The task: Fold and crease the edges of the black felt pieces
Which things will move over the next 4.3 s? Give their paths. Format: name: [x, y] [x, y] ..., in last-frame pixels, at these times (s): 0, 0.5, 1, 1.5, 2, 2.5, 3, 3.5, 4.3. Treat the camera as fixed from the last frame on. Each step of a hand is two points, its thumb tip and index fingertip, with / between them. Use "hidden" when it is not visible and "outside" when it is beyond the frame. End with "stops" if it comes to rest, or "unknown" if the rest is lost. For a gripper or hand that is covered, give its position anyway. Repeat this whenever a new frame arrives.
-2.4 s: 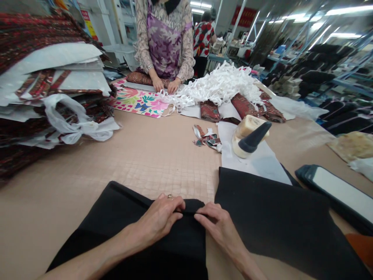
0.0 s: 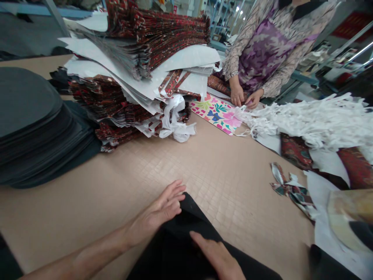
black felt piece: [186, 249] [182, 243] [185, 251] [184, 246] [184, 236] [183, 235] [184, 241] [194, 258] [201, 272]
left hand: [177, 204]/[180, 184] [171, 211]/[180, 212] [188, 201]/[191, 204] [187, 213]/[191, 196] [188, 201]/[190, 190] [186, 200]/[191, 186] [188, 198]/[191, 187] [186, 197]/[191, 199] [181, 213]/[199, 210]
right hand: [199, 257]/[192, 233] [187, 266]/[187, 264] [197, 252]/[191, 248] [197, 217]/[196, 217] [194, 210]/[194, 206] [195, 211]/[190, 200] [199, 216]/[195, 205] [228, 253]/[221, 244] [243, 274]/[229, 255]

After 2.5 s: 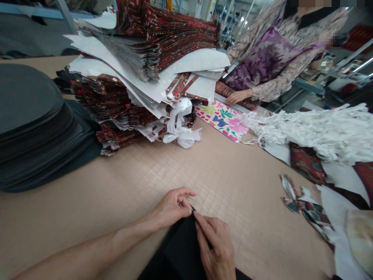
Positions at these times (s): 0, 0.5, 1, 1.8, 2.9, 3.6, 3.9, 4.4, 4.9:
black felt piece: [186, 257] [188, 264] outside outside outside outside outside outside outside
left hand: [191, 214]/[196, 197] [193, 211]/[195, 198] [191, 210]/[196, 212] [184, 229]/[205, 226] [214, 270]/[232, 261] outside outside outside outside
right hand: [201, 227]/[196, 214] [205, 234]/[201, 221] outside/[230, 271] outside outside outside outside outside outside

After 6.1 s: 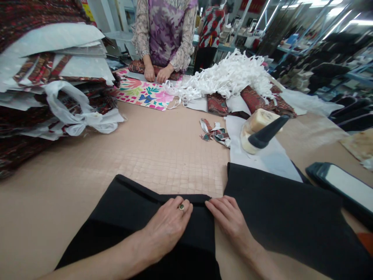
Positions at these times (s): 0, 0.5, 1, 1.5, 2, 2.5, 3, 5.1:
black felt piece: [143, 233] [143, 230] [143, 232] [141, 237] [125, 249] [117, 247] [121, 230] [124, 236]
left hand: [179, 220]/[194, 207] [180, 219]/[202, 203] [177, 220]/[193, 203] [120, 201]/[138, 190] [103, 207]/[106, 208] outside [114, 197]/[112, 200] [105, 196]/[131, 193]
right hand: [217, 212]/[206, 205] [221, 213]/[210, 205] [217, 219]/[204, 204] [216, 216]/[203, 201] [186, 226]/[185, 226] unknown

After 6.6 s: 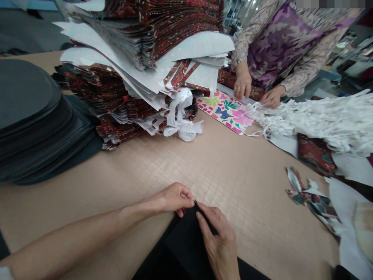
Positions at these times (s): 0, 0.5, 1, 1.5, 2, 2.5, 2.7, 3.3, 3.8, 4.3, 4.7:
black felt piece: [186, 250] [187, 248] [192, 259] [199, 274] outside outside outside outside outside outside outside
left hand: [197, 206]/[192, 207] [199, 203]/[192, 208] [191, 202]/[189, 208] [193, 200]/[198, 206] [186, 217]/[203, 211] [182, 223]/[207, 222] [186, 223]/[207, 220] [208, 242]/[223, 240] [191, 223]/[206, 219] [225, 278]/[243, 270] [239, 269]/[243, 274]
right hand: [200, 216]/[197, 205] [200, 218]/[194, 204] [225, 257]/[222, 244] [238, 271]/[231, 261] outside/[236, 269] outside/[235, 271] outside/[234, 271] outside/[234, 271] outside/[235, 271] outside/[245, 273] outside

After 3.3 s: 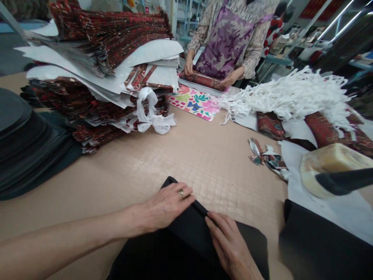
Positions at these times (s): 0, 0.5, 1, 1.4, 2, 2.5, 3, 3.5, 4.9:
black felt piece: [181, 241] [180, 242] [191, 250] [196, 253] [193, 253] [192, 253] [193, 253] [201, 252] [201, 241]
left hand: [181, 204]/[193, 200] [168, 195]/[181, 190] [197, 227]/[211, 218] [208, 218]/[211, 221] [206, 222]/[210, 220] [201, 215]/[210, 220] [200, 221]/[214, 222] [196, 221]/[215, 221] [236, 245]/[258, 236]
right hand: [216, 233]/[204, 221] [217, 233]/[205, 221] [223, 232]/[212, 219] [227, 226]/[222, 222] [219, 223]/[215, 217] [225, 227]/[220, 228] [236, 234]/[222, 224] [275, 252]/[261, 240] [283, 261]/[268, 240]

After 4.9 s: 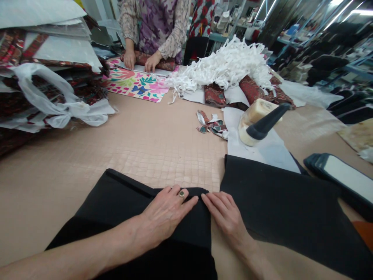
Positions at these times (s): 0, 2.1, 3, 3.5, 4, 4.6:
black felt piece: [137, 226] hidden [105, 229] [86, 234] [94, 225] [89, 218]

